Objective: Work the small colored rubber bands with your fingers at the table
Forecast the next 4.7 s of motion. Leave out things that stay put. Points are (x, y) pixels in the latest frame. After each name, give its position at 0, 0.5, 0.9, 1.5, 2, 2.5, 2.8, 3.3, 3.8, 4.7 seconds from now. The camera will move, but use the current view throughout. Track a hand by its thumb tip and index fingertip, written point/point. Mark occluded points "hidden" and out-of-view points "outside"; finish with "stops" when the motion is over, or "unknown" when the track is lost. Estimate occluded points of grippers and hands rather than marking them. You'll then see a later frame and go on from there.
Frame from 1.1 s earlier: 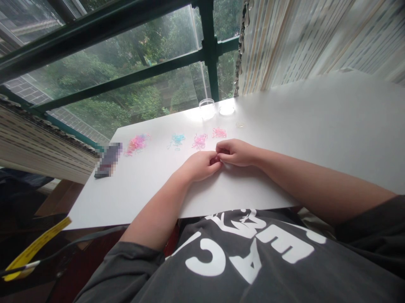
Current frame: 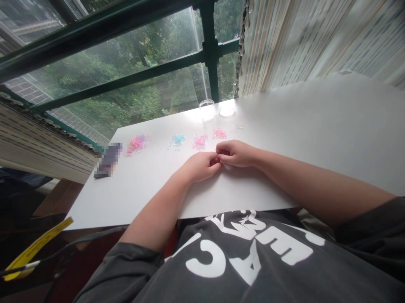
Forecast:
left hand: (220, 165)/(216, 168) (220, 165)/(217, 168) (220, 165)/(216, 168) (220, 165)/(216, 168) (220, 166)/(216, 168) (219, 166)/(216, 169) (218, 166)/(215, 169) (219, 162)/(212, 168) (215, 155)/(214, 156) (215, 158)/(214, 160)

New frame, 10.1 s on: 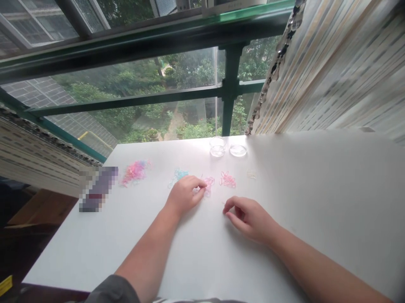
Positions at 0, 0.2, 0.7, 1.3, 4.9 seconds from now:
small pink rubber band: (225, 214) (227, 204) (232, 195) (231, 188) hidden
left hand: (202, 189)/(205, 190) (202, 188)/(205, 188) (209, 199)/(204, 206) (219, 242)/(211, 238) (131, 176)/(132, 164)
right hand: (231, 215)/(229, 214) (233, 209)/(229, 204) (235, 216)/(240, 219) (241, 203)/(234, 201) (234, 217)/(252, 225)

